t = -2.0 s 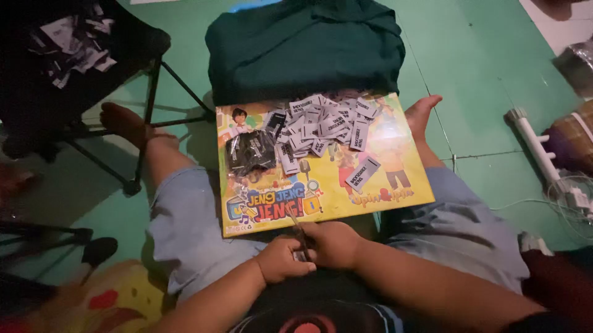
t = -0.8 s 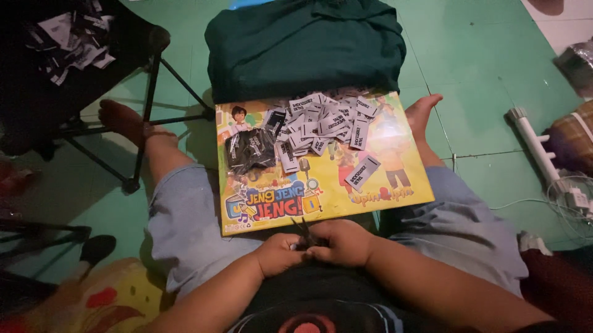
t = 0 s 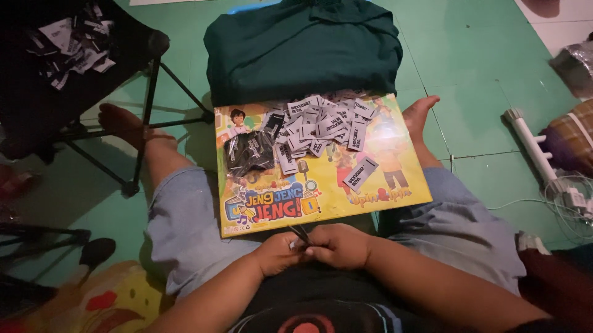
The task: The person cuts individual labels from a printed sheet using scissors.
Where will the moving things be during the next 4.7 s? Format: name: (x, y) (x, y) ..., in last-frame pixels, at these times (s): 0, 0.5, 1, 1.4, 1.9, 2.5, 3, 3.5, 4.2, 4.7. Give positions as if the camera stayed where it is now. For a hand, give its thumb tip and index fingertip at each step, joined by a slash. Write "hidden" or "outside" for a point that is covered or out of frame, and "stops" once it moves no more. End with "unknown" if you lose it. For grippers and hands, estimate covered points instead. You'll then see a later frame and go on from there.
black-handled scissors: (305, 238) (306, 244) (311, 259) (322, 254) (323, 225) (321, 246) (336, 237) (334, 231) stops
grey printed label: (296, 244) (295, 245) (290, 240) (285, 239) (282, 228) (285, 220) (281, 195) (284, 196) (288, 199) (292, 203)
left hand: (310, 255)/(318, 245) (309, 256)/(305, 248) (307, 243)/(304, 238) (286, 238)/(297, 232) (291, 226)/(286, 225) (281, 222)/(279, 219) (260, 200)/(255, 197) (284, 217)/(279, 208) (282, 219)/(276, 213) (283, 221)/(277, 214)
right hand: (310, 254)/(309, 251) (314, 259)/(304, 250) (325, 249)/(320, 254) (336, 257)/(324, 250) (329, 239)/(320, 236) (334, 261)/(322, 240) (341, 250)/(328, 226) (339, 249)/(329, 234) (340, 251)/(330, 234) (356, 258)/(330, 225)

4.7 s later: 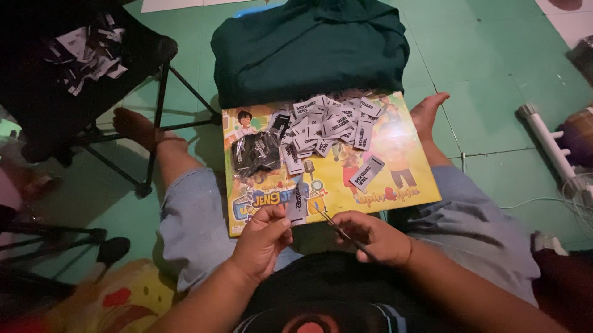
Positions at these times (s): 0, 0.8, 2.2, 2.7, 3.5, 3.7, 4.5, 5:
black-handled scissors: (341, 232) (352, 212) (335, 229) (391, 154) (388, 191) (393, 198) (368, 185) (369, 185)
grey printed label: (297, 203) (295, 224) (320, 251) (359, 173) (358, 172) (358, 171) (344, 158) (344, 158)
grey printed label: (367, 172) (367, 172) (367, 172) (367, 172) (367, 172) (370, 163) (360, 150) (360, 150)
left hand: (288, 221)/(282, 214) (287, 232)/(279, 226) (309, 254)/(303, 250) (301, 240)/(299, 238) (297, 236)/(301, 236) stops
right hand: (359, 258)/(334, 225) (377, 236)/(338, 219) (328, 245)/(330, 232) (383, 170)/(390, 159) (400, 205)/(401, 192) (404, 212)/(404, 198) (380, 199)/(378, 182) (380, 197)/(380, 182)

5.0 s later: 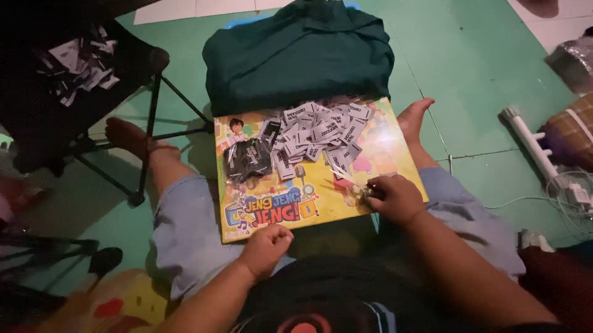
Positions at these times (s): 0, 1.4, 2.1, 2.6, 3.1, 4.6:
grey printed label: hidden (250, 163) (244, 166) (274, 233) (262, 214) (263, 232)
left hand: (288, 238)/(291, 239) (253, 187)/(257, 180) (229, 163)/(229, 158) (278, 219)/(266, 194) (242, 200)/(235, 204) (248, 213)/(234, 220)

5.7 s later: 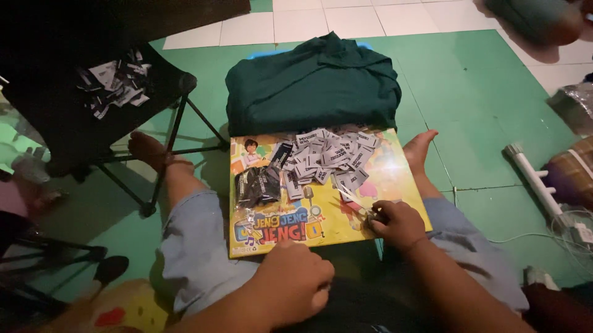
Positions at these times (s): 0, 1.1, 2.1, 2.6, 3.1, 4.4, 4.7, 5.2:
black-handled scissors: (364, 211) (362, 209) (362, 211) (362, 210) (363, 210) (420, 233) (402, 263) (357, 299)
grey printed label: hidden hidden (327, 300) (325, 286) (314, 270) (272, 232) (278, 249) (303, 300)
left hand: (325, 289)/(317, 282) (337, 315)/(342, 308) (335, 294)/(337, 293) (331, 275)/(332, 274) (316, 265)/(320, 256) (263, 229)/(278, 210) (274, 251)/(282, 225) (313, 288)/(305, 259)
right hand: (373, 224)/(375, 209) (371, 222)/(373, 209) (370, 223)/(372, 210) (371, 223)/(372, 210) (371, 223)/(372, 210) (400, 270)/(379, 230) (397, 311)/(370, 267) outside/(346, 314)

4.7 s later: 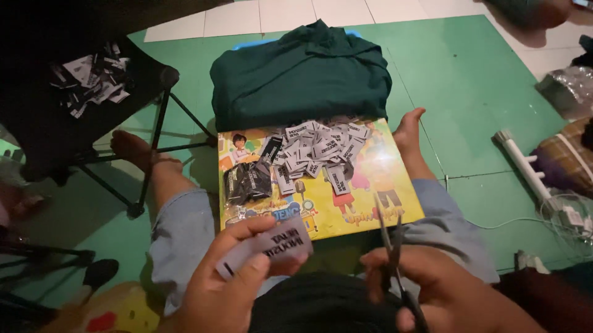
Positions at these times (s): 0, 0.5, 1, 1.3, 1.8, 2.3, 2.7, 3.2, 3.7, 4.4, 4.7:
black-handled scissors: (394, 259) (348, 300) (379, 282) (366, 281) (347, 285) (348, 277) (356, 266) (353, 274) (369, 252) (339, 304) (342, 307)
grey printed label: (267, 250) (295, 300) (333, 299) (322, 297) (310, 302) (319, 296) (317, 290) (317, 297) (321, 278) (274, 263) (273, 267)
left hand: (262, 252)/(271, 225) (304, 288)/(296, 258) (340, 291)/(333, 285) (324, 285)/(319, 278) (307, 283)/(310, 269) (326, 282)/(326, 271) (328, 279)/(324, 278) (304, 261)/(304, 263) (332, 294)/(335, 268) (289, 260)/(285, 253) (288, 260)/(285, 255)
right hand: (390, 310)/(362, 264) outside/(338, 315) (367, 321)/(361, 281) (349, 314)/(349, 294) (328, 312)/(331, 290) (334, 306)/(339, 272) (339, 296)/(344, 256) (336, 300)/(343, 269) (344, 282)/(355, 256) outside/(330, 305) outside/(334, 309)

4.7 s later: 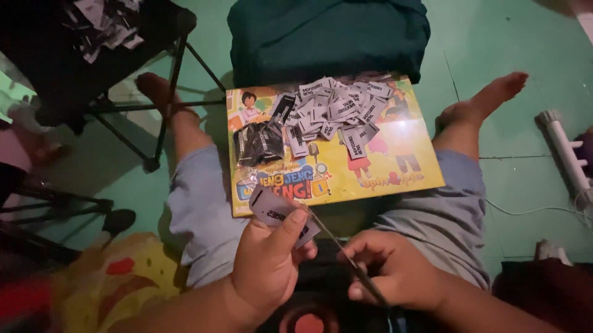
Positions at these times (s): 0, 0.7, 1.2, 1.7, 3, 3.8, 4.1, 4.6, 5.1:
black-handled scissors: (352, 264) (356, 265) (356, 266) (360, 264) (361, 273) stops
grey printed label: (284, 217) (287, 217) (286, 219) (290, 219) (291, 226) (289, 230) (287, 232) stops
left hand: (299, 212)/(296, 207) (305, 219)/(302, 211) (306, 219)/(308, 219) (321, 235)/(300, 209) (324, 248)/(306, 214) (325, 253)/(308, 215) (324, 256)/(307, 216) stops
right hand: (351, 294)/(345, 266) (364, 300)/(350, 268) (362, 299)/(348, 267) (365, 298)/(352, 262) (369, 310)/(348, 273) (372, 314)/(346, 272) stops

